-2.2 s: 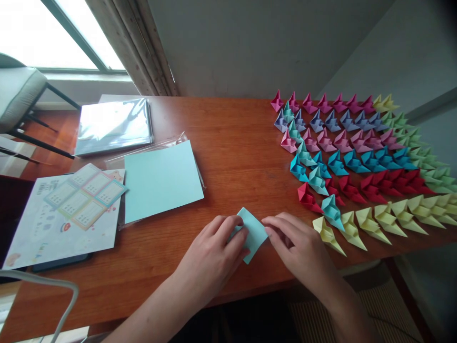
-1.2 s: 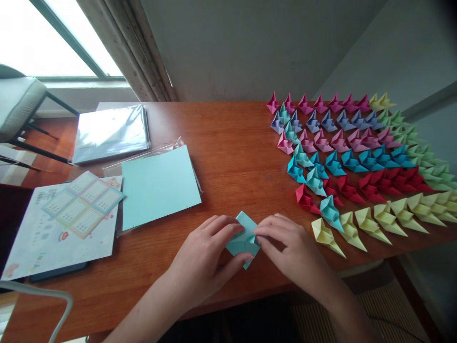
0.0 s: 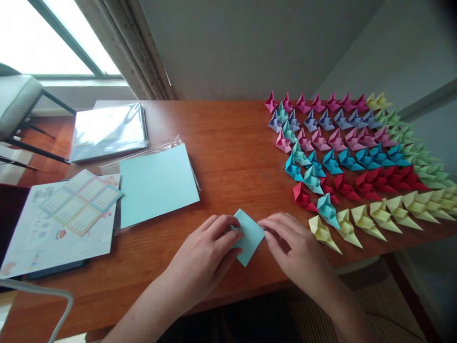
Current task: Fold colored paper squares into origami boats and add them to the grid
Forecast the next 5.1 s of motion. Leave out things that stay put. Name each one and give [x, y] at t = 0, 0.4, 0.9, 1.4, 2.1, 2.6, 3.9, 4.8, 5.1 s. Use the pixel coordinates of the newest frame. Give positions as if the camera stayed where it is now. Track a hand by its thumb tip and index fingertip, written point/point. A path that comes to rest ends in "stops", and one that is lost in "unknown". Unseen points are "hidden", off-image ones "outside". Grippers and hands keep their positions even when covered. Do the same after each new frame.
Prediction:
left hand: [239, 248]/[246, 241] [232, 244]/[245, 241] [232, 241]/[246, 231] [234, 247]/[246, 227] [247, 251]/[246, 231] [243, 239]/[247, 240] [232, 225]/[238, 212] stops
right hand: [271, 230]/[258, 228] [262, 245]/[246, 231] [263, 236]/[248, 234] [262, 237]/[249, 235] [257, 230]/[248, 234] [262, 235]/[255, 239] [253, 223]/[252, 227] [252, 216]/[253, 222] [252, 215]/[253, 221]

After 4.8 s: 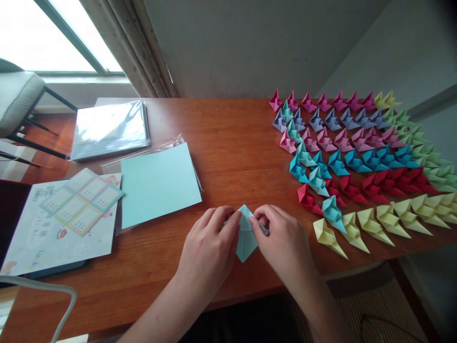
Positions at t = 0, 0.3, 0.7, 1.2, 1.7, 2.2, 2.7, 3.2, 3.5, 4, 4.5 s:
left hand: [235, 227]/[243, 217] [233, 227]/[241, 217] [243, 254]/[253, 230] [258, 259]/[251, 229] [268, 285]/[255, 231] [280, 288]/[265, 230] [275, 288]/[259, 232] [230, 266]/[223, 226] [221, 265]/[218, 229] [232, 264]/[238, 236] [228, 245]/[232, 216]
right hand: [255, 217]/[256, 224] [255, 217]/[256, 223] [255, 217]/[256, 223] [250, 207]/[251, 210] [254, 204]/[250, 205] [280, 237]/[266, 226] [277, 251]/[261, 232] [278, 251]/[261, 232] [280, 252]/[261, 233] [266, 231]/[263, 220] [259, 228]/[257, 225]

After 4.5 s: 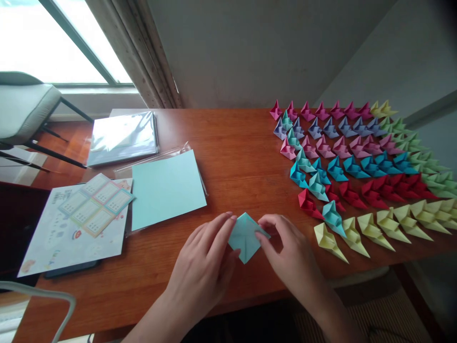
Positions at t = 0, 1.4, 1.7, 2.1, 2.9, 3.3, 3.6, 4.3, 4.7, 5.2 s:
left hand: [232, 247]/[236, 218] [234, 252]/[241, 248] [233, 255]/[240, 251] [235, 236]/[241, 223] [236, 233]/[240, 224] [235, 232]/[240, 224] [237, 230]/[241, 224] [256, 274]/[250, 246] [278, 311]/[256, 245] [274, 297]/[263, 243]
right hand: [261, 231]/[260, 228] [262, 249]/[253, 244] [263, 249]/[254, 248] [254, 231]/[254, 234] [253, 228]/[255, 234] [254, 229]/[240, 221] [254, 231]/[240, 222] [248, 224]/[241, 224] [249, 226]/[240, 224] [270, 233]/[256, 224]

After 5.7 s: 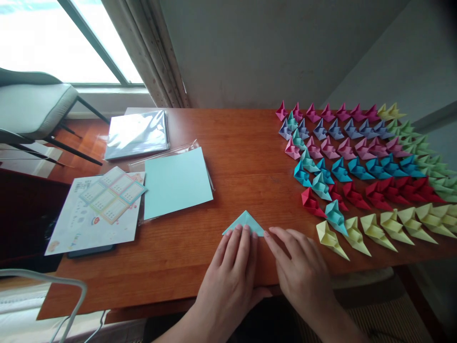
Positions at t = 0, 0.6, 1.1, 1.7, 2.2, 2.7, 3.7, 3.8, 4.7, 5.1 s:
folded mint-blue origami paper: [245, 226] [246, 227] [248, 228] [244, 232] [241, 230] [251, 238] [249, 237] [247, 235] [250, 236] [252, 236]
left hand: [274, 292]/[254, 237] [234, 281]/[226, 238] [228, 267]/[227, 231] [232, 239]/[232, 213] [233, 229]/[227, 215] [246, 251]/[251, 222] [249, 242]/[247, 222] [246, 239]/[243, 220] [248, 245]/[247, 219] [244, 251]/[250, 220]
right hand: [279, 251]/[264, 233] [278, 250]/[265, 234] [255, 238]/[259, 230] [266, 239]/[260, 241] [270, 246]/[268, 220] [264, 237]/[258, 224] [269, 244]/[269, 223] [269, 244]/[266, 228] [261, 249]/[251, 221] [268, 247]/[255, 218]

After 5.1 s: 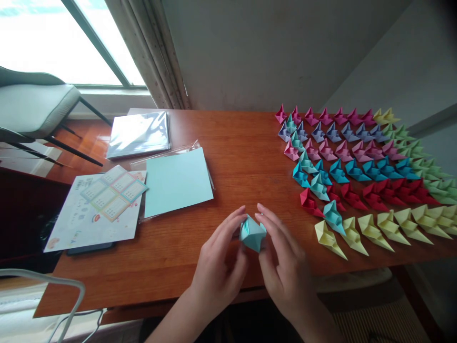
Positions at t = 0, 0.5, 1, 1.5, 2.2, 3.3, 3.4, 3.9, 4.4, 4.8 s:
folded mint-blue origami paper: [252, 234] [254, 237] [254, 243] [249, 239] [254, 238] [265, 253] [264, 250] [248, 230] [255, 234] [259, 237]
left hand: [243, 249]/[250, 218] [242, 248]/[255, 223] [246, 249]/[251, 227] [251, 248]/[244, 221] [250, 246]/[252, 251] [264, 262]/[264, 271] [263, 258]/[263, 264] [254, 240]/[255, 240] [260, 244]/[260, 252] [263, 247]/[265, 254]
right hand: [268, 245]/[255, 216] [264, 243]/[256, 222] [268, 246]/[254, 228] [271, 242]/[260, 228] [272, 237]/[266, 230] [256, 236]/[258, 250] [258, 235]/[255, 234] [260, 232]/[255, 240] [266, 225]/[259, 227] [267, 222]/[265, 232]

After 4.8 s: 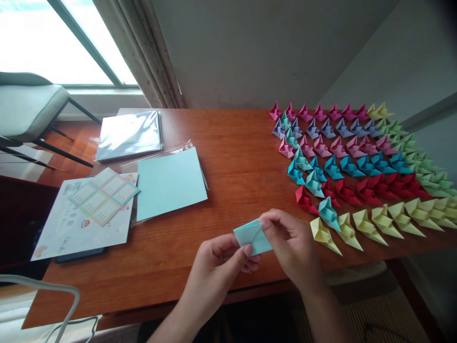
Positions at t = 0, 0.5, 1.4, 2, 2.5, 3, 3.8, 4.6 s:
left hand: [257, 247]/[260, 254] [257, 246]/[262, 256] [237, 229]/[240, 224] [241, 244]/[249, 231] [244, 247]/[247, 241] [240, 244]/[245, 239] [240, 229]/[245, 221] [236, 230]/[248, 218]
right hand: [261, 222]/[260, 232] [255, 223]/[256, 232] [248, 221]/[247, 221] [252, 240]/[246, 218] [253, 247]/[251, 235] [259, 239]/[250, 241] [254, 227]/[252, 230] [254, 225]/[251, 229]

